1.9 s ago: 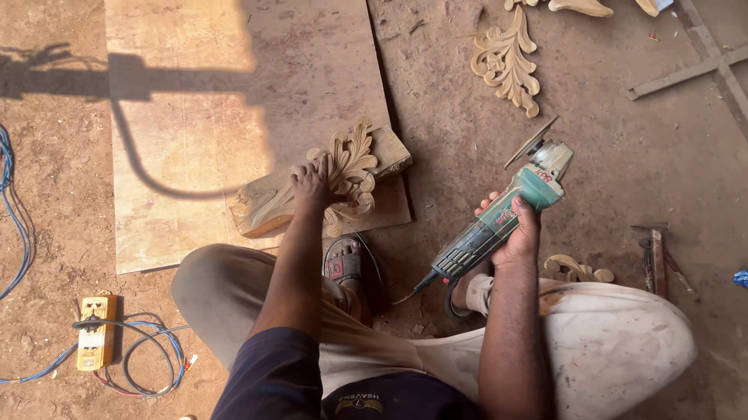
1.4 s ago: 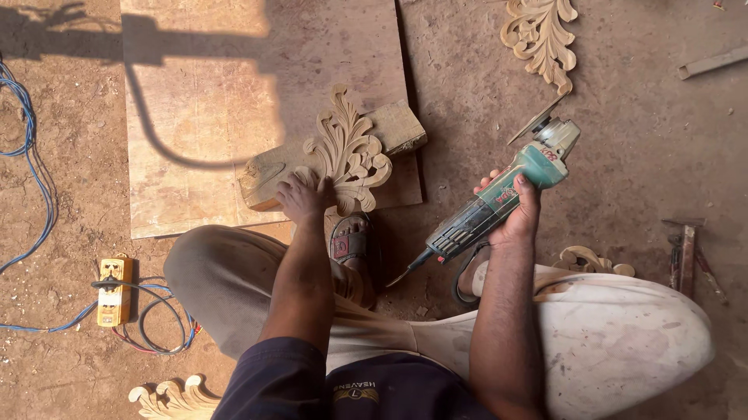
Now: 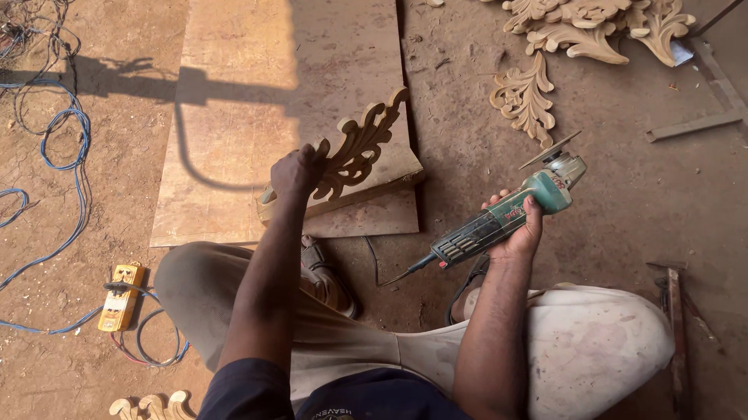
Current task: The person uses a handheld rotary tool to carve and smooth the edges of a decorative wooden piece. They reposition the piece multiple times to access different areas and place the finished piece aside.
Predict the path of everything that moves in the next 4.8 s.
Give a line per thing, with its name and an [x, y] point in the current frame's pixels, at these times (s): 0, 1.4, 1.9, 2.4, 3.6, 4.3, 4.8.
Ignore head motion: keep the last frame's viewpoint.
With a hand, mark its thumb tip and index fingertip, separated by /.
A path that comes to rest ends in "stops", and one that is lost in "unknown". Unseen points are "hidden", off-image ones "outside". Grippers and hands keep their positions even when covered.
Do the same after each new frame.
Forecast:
green angle grinder: [510, 213] [458, 201] [470, 206] [472, 206] [483, 210] [469, 212] [455, 222]
carved wooden leaf ornament: [351, 152] [387, 89] [362, 111] [339, 182] [345, 185] [349, 178] [330, 163]
left hand: [325, 155]/[310, 161] [357, 118]/[367, 133] [341, 138]/[352, 146] [321, 218]/[317, 220] [324, 197]/[323, 182] [359, 171]/[338, 162] [344, 156]/[337, 151]
right hand: [532, 197]/[516, 192] [450, 197]/[472, 170] [461, 200]/[482, 175] [469, 195]/[490, 178] [480, 195]/[503, 182] [464, 197]/[483, 184] [451, 204]/[468, 191]

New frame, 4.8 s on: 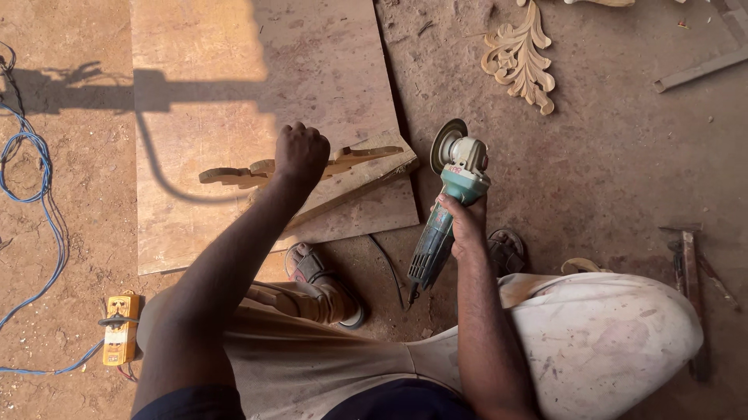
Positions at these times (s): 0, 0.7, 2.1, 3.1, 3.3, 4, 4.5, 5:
green angle grinder: [450, 212] [402, 218] [401, 223] [410, 225] [414, 226] [426, 220] [396, 220] [397, 220]
left hand: [320, 156]/[312, 152] [320, 173]/[317, 171] [322, 172]/[325, 173] [316, 170]/[319, 171] [314, 168]/[315, 170] [312, 170]/[311, 169] [313, 167]/[315, 171] [318, 168]/[320, 171]
right hand: [442, 195]/[460, 174] [389, 212]/[404, 186] [384, 217]/[409, 191] [393, 215]/[422, 194] [396, 215]/[425, 195] [412, 206]/[422, 192] [380, 214]/[391, 191] [379, 217]/[390, 194]

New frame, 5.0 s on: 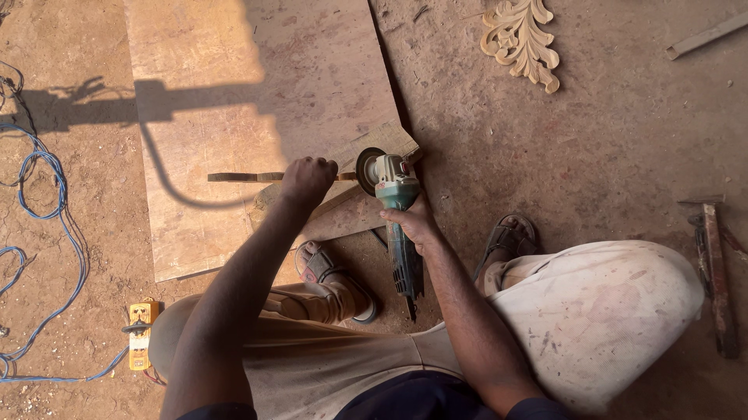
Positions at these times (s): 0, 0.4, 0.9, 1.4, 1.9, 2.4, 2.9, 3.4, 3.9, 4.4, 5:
green angle grinder: [401, 217] [408, 218] [423, 219] [433, 219] [416, 216] [426, 215] [430, 198] [392, 215] [396, 212] [401, 206] [434, 187]
carved wooden leaf ornament: [304, 177] [304, 176] [297, 176] [296, 174] [294, 174] [289, 178] [287, 155] [297, 174] [305, 173] [289, 176] [329, 153]
left hand: [321, 172]/[323, 174] [320, 171]/[321, 174] [315, 172]/[312, 173] [315, 175]/[305, 169] [315, 175]/[307, 170] [305, 187]/[292, 159] [265, 164]/[264, 165] [281, 166]/[280, 171] [284, 167]/[284, 172] [263, 170]/[256, 156] [350, 110]/[337, 104]
right hand: [382, 215]/[393, 192] [390, 213]/[419, 188] [407, 210]/[433, 191] [418, 206]/[425, 197] [401, 211]/[420, 189] [414, 202]/[421, 191] [419, 188]/[426, 172] [374, 212]/[380, 192] [382, 205]/[387, 196] [389, 198]/[393, 187] [417, 188]/[447, 161]

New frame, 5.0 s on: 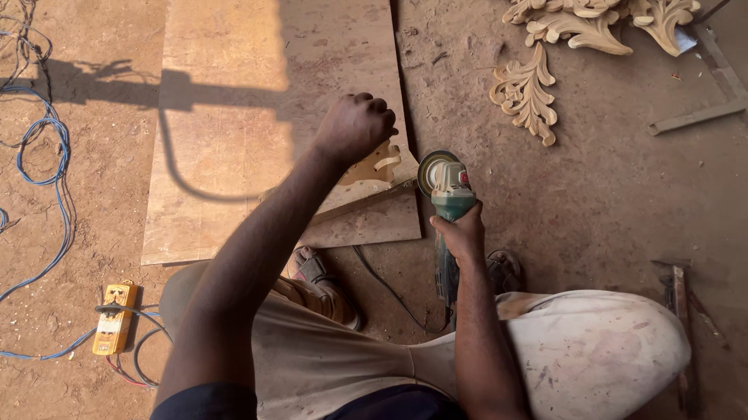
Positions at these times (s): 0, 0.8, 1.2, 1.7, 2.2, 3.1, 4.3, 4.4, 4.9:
green angle grinder: [451, 219] [459, 236] [462, 233] [465, 224] [456, 203] [450, 208] [459, 208] [462, 211] [472, 230]
carved wooden leaf ornament: [365, 169] [400, 148] [406, 141] [428, 149] [449, 158] hidden hidden hidden [462, 180]
left hand: [393, 134]/[381, 126] [500, 151]/[496, 142] [505, 157]/[511, 146] [523, 124]/[522, 120] [535, 98]/[538, 96] [559, 115]/[563, 113] [564, 139]/[562, 141] [566, 148]/[564, 150] [546, 169]/[543, 170]
right hand: [435, 217]/[466, 196] [447, 226]/[455, 206] [449, 223]/[456, 208] [450, 221]/[479, 204] [445, 223]/[480, 197] [440, 232]/[476, 203] [448, 230]/[481, 205] [449, 230]/[482, 207] [460, 223]/[478, 213]

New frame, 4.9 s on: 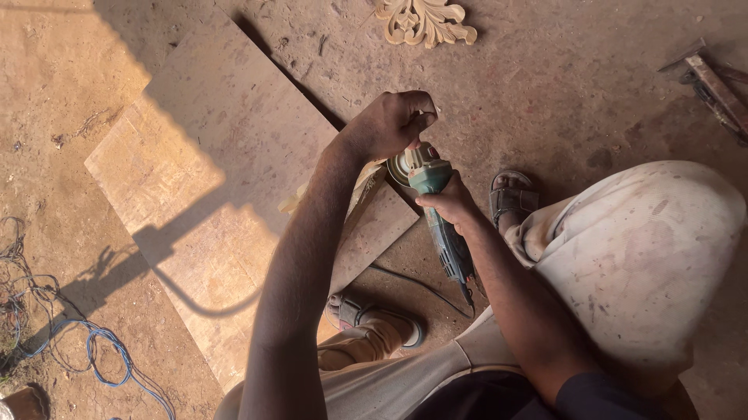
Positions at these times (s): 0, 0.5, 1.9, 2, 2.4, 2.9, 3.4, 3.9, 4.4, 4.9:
green angle grinder: [435, 196] [410, 199] [389, 218] [385, 221] [377, 225] [369, 222] [423, 180] [415, 179] [410, 185] [420, 182]
carved wooden leaf ornament: [365, 181] [354, 194] [304, 145] [311, 143] [326, 149] [289, 136] [313, 166] [310, 191] stops
left hand: [427, 117]/[428, 118] [427, 110]/[426, 113] [263, 132]/[266, 132] [272, 137]/[275, 135] [304, 155]/[304, 145] [256, 110]/[258, 113] [329, 116]/[302, 117] [399, 122]/[375, 122] [401, 111]/[373, 117] [402, 117]/[374, 123]
right hand: [417, 200]/[432, 176] [407, 219]/[423, 178] [379, 228]/[379, 198] [374, 233]/[377, 195] [368, 240]/[365, 199] [367, 242]/[369, 200] [407, 194]/[428, 154] [405, 194]/[427, 156] [399, 199]/[422, 163] [405, 194]/[431, 161]

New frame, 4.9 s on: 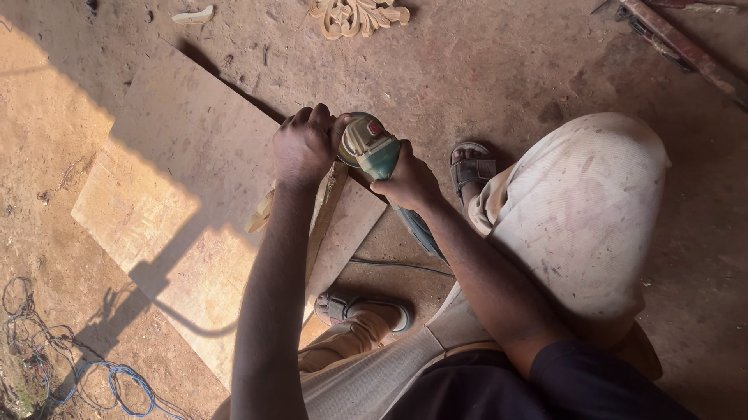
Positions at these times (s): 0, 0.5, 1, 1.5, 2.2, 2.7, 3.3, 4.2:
green angle grinder: [388, 173] [381, 177] [383, 180] [387, 180] [389, 194] [379, 199] [380, 191] [390, 185]
carved wooden leaf ornament: [269, 205] [267, 208] [269, 208] [268, 209] [306, 189] [295, 191] stops
left hand: [348, 113]/[323, 125] [351, 115]/[324, 124] [354, 118]/[328, 126] [354, 123]/[326, 132] [315, 155]/[290, 166] [293, 165]/[265, 180] [322, 162]/[291, 164] [331, 149]/[309, 154]
right hand: [375, 187]/[396, 149] [371, 194]/[390, 154] [370, 195]/[390, 158] [374, 192]/[393, 158] [371, 200]/[371, 176] [367, 213]/[373, 171] [375, 213]/[385, 167] [381, 205]/[396, 161]

